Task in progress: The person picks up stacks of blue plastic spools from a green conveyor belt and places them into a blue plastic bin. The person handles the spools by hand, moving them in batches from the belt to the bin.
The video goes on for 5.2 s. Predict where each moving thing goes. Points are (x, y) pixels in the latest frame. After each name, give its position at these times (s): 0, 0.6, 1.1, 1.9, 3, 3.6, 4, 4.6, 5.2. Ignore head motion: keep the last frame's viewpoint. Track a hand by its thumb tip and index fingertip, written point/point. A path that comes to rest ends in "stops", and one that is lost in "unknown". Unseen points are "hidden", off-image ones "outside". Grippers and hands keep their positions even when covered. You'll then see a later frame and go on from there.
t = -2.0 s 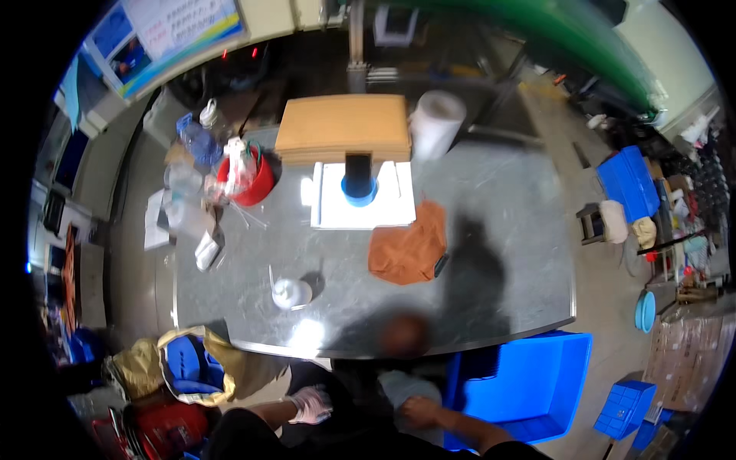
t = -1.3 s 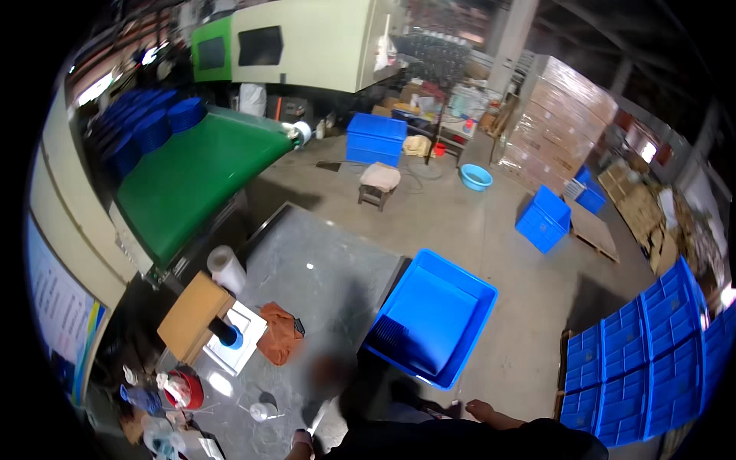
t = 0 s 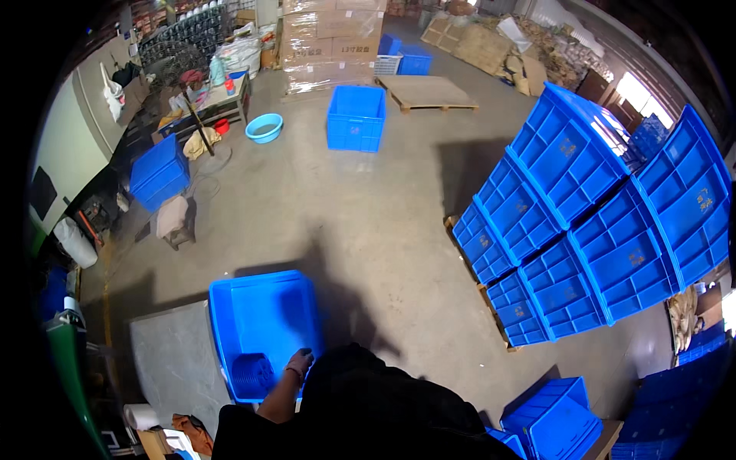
left hand: (311, 356)/(309, 352) (287, 296)/(291, 298) (289, 325)/(283, 325) (223, 288)/(228, 294) (136, 296)/(139, 302) (73, 308)/(74, 315) unknown
right hand: (448, 398)/(448, 396) (437, 278)/(439, 274) (385, 204)/(387, 205) (229, 186)/(227, 189) (115, 259)/(114, 264) (109, 262)/(112, 261) (74, 314)/(74, 316) unknown

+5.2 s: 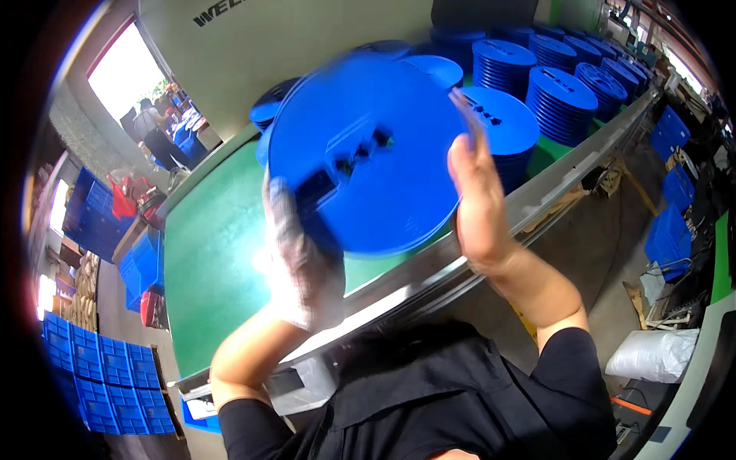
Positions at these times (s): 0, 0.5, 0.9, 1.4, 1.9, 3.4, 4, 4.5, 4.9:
stack of blue spools: (366, 155) (492, 95) (485, 103) (489, 103) (482, 94) outside (193, 429) (198, 372) (209, 362)
stack of blue spools: (506, 136) (506, 136) (506, 136) (508, 163) (501, 166) hidden hidden hidden hidden
left hand: (274, 181)/(309, 154) (404, 104)/(406, 79) (394, 133)/(417, 103) (402, 110)/(420, 109) (407, 120)/(430, 115) outside (207, 446)/(212, 432) (195, 380)/(207, 372) (208, 368)/(220, 360)
right hand: (467, 141)/(455, 98) (564, 76)/(532, 73) (549, 87)/(514, 83) (548, 89)/(507, 86) (529, 98)/(495, 107) (263, 454)/(271, 456) (209, 398)/(216, 405) (228, 359)/(228, 359) (233, 350)/(235, 350)

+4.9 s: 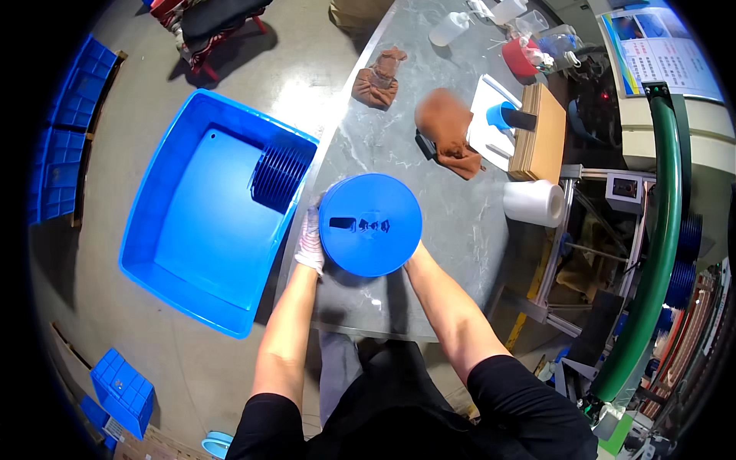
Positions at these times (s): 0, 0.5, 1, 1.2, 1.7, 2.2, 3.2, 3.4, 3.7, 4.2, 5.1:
stack of blue spools: (680, 282) (680, 282) (680, 282) (680, 282) (680, 282) (680, 282) (701, 291) (697, 285) (690, 281) (688, 270) (685, 370)
stack of blue spools: (658, 222) (658, 222) (658, 222) (658, 222) (658, 222) (658, 222) (658, 222) (658, 222) (658, 222) (609, 189) (600, 219)
left hand: (309, 208)/(328, 195) (303, 294)/(298, 293) (409, 361)/(397, 349) (473, 348)/(470, 334) (567, 360)/(567, 349) (648, 393)/(646, 374) (713, 292)/(711, 281) (696, 275)/(700, 264) (688, 269)/(693, 263) (682, 264)/(687, 268) (683, 390)/(685, 366)
right hand: (390, 205)/(378, 199) (400, 308)/(395, 303) (502, 378)/(503, 366) (503, 394)/(501, 388) (567, 377)/(566, 358) (680, 331)/(680, 324) (706, 303)/(707, 287) (706, 302)/(708, 291) (697, 303)/(695, 285) (684, 287)/(678, 272) (686, 360)/(676, 354)

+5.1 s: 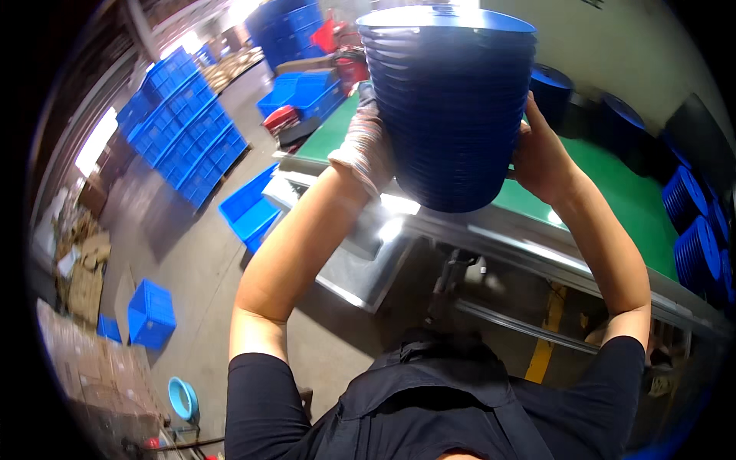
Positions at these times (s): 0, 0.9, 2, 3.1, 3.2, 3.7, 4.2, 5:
stack of blue spools: (449, 80) (196, 245) (280, 227) (269, 214) stops
stack of blue spools: (451, 167) (220, 278) hidden hidden hidden hidden hidden hidden
blue spool: hidden hidden hidden (323, 157) (327, 108) (335, 128) (340, 140) (340, 140)
left hand: (377, 73)/(425, 84) (175, 273)/(184, 259) (264, 218)/(275, 221) (236, 293)/(243, 298) (237, 295)/(239, 299) (242, 293)/(244, 297) (246, 259)/(250, 262) (316, 288)/(322, 286)
right hand: (529, 90)/(477, 117) (218, 221)/(216, 231) (301, 219)/(301, 222) (328, 156)/(336, 154) (333, 109)/(340, 107) (306, 208)/(308, 212) (327, 266)/(334, 269) (375, 416)/(378, 417)

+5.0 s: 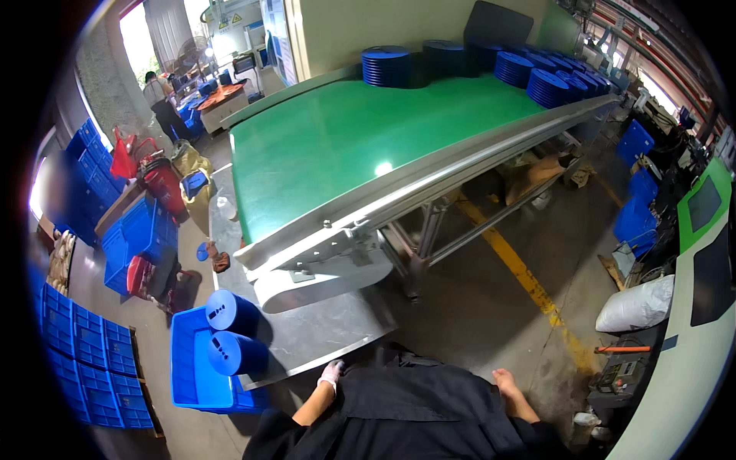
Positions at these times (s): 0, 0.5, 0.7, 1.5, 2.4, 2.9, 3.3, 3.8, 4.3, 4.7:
stack of blue spools: (443, 59) (443, 59) (443, 59) (443, 59) (442, 54) (412, 36) (390, 46) (406, 49) stops
small stack of blue spools: hidden hidden hidden hidden (440, 61) (440, 61) (440, 61) (433, 63) (385, 35) (375, 42)
left hand: (342, 364)/(341, 359) (440, 286)/(439, 280) (468, 252)/(469, 247) (497, 82)/(481, 81) (411, 48)/(399, 53) (365, 32)/(350, 39) (338, 46)/(327, 61) (350, 49)/(339, 67) (356, 57)/(347, 54) (354, 59)/(340, 48)
right hand: (491, 370)/(493, 370) (488, 360)/(488, 362) (504, 316)/(502, 318) (474, 45)/(465, 45) (447, 40)/(445, 45) (408, 30)/(401, 35) (405, 42)/(403, 40) (441, 59)/(440, 56) (392, 35)/(386, 29) (404, 24)/(395, 33)

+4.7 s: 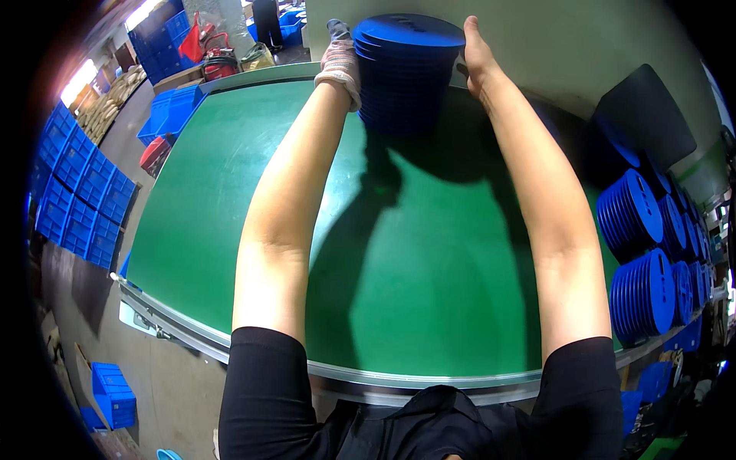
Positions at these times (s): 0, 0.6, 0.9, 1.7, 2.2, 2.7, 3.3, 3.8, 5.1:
blue spool: hidden hidden hidden (529, 122) (466, 200) (456, 220) stops
small stack of blue spools: hidden (529, 138) (529, 138) (529, 138) (529, 138) (529, 138) (523, 126) (541, 69) (401, 15)
left hand: (354, 56)/(341, 31) (371, 25)/(373, 35) (370, 24)/(364, 28) (271, 66)/(269, 63) (266, 100)/(262, 102) (268, 101)/(262, 106) (268, 99)/(266, 109) (270, 96)/(265, 103) (366, 17)/(349, 8)
right hand: (472, 17)/(465, 31) (467, 17)/(446, 28) unknown

